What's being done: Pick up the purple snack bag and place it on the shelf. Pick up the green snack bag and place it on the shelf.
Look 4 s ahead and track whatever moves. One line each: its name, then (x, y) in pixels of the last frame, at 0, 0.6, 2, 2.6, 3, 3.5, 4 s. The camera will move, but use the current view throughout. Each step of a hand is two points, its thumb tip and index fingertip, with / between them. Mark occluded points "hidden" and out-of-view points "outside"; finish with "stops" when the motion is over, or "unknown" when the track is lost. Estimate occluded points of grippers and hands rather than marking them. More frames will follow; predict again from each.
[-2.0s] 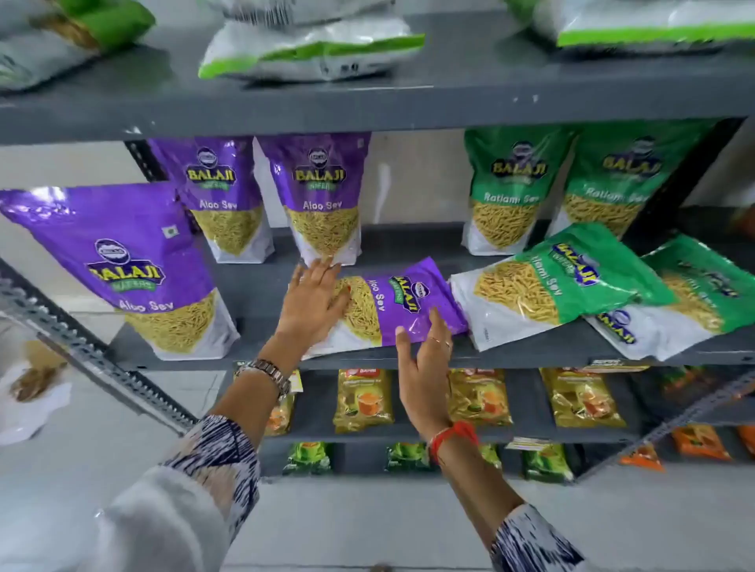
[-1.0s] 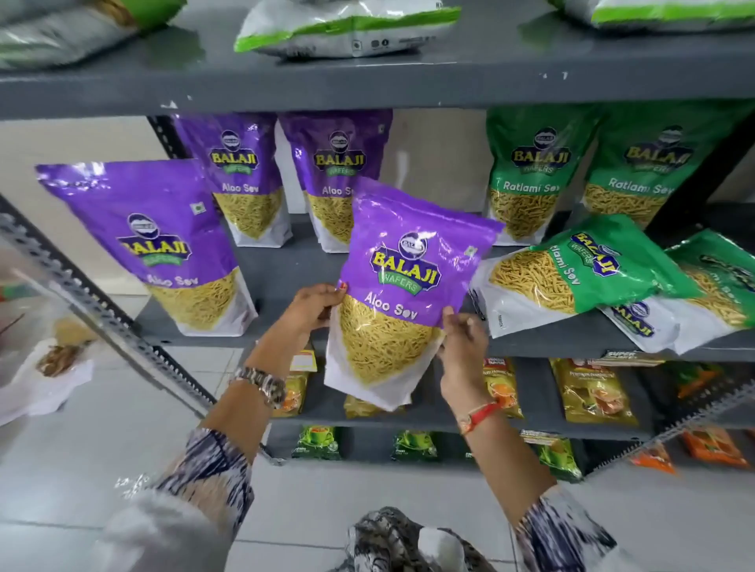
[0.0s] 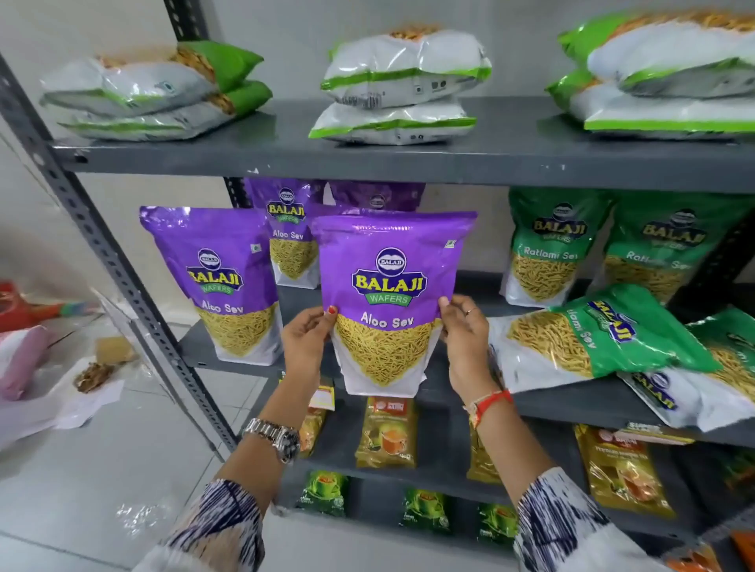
purple Balaji Aloo Sev bag: (387, 304) (342, 293) stops
green Balaji Ratlami Sev bag: (590, 340) (590, 340) (605, 338) (690, 327) (625, 332) (595, 306) (606, 301)
green Balaji Ratlami Sev bag: (711, 375) (711, 375) (711, 375) (711, 375) (711, 375) (711, 375) (726, 366)
left hand: (334, 311)/(334, 311) (305, 298)/(294, 293) (550, 316)/(551, 315) (554, 342)/(588, 349) (523, 339)/(540, 337) (519, 317)/(519, 311) (635, 347)/(621, 341)
right hand: (442, 300)/(436, 301) (388, 291)/(383, 290) (658, 368)/(654, 365) outside (689, 348)/(684, 347) (650, 306)/(635, 308) outside

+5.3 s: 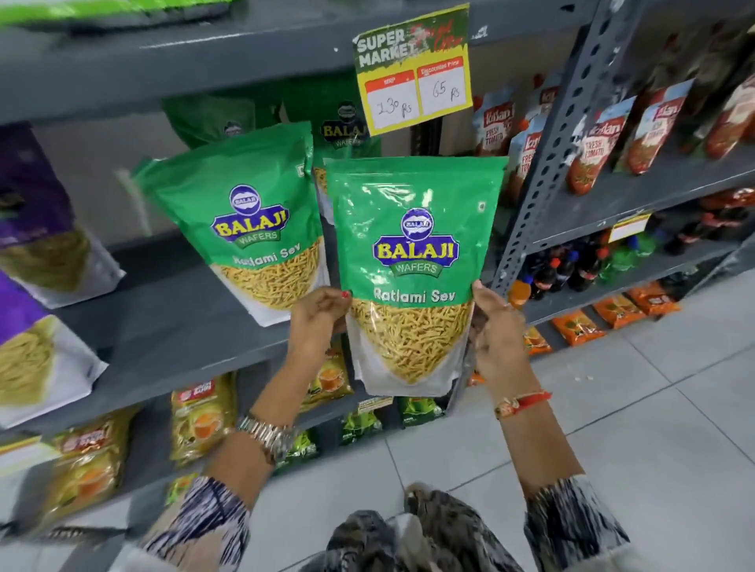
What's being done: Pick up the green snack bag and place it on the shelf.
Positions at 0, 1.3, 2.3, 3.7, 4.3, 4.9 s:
green Balaji Ratlami Sev bag: (414, 277) (411, 219) (396, 222) (408, 227) stops
left hand: (345, 301)/(348, 300) (341, 243)/(343, 234) (334, 216)/(340, 218) (152, 209)/(163, 213) (174, 232)/(187, 232) (223, 263)/(231, 253)
right hand: (468, 288)/(459, 288) (455, 207)/(448, 205) (442, 209)/(437, 205) (306, 169)/(305, 183) (303, 212)/(308, 208) (307, 245)/(313, 250)

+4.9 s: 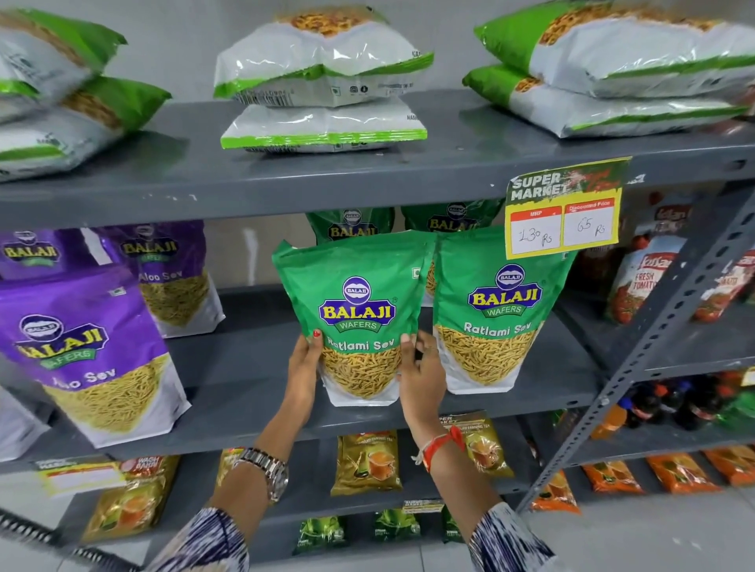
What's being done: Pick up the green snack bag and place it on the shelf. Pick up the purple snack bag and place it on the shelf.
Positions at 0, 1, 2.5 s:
purple Balaji Aloo Sev bag: (83, 363) (84, 361) (103, 357)
green Balaji Ratlami Sev bag: (357, 322) (333, 327) (333, 327)
purple Balaji Aloo Sev bag: (14, 419) (14, 419) outside
left hand: (321, 333)/(329, 324) (60, 400)/(52, 387) outside
right hand: (406, 335)/(405, 335) (119, 390)/(151, 362) outside

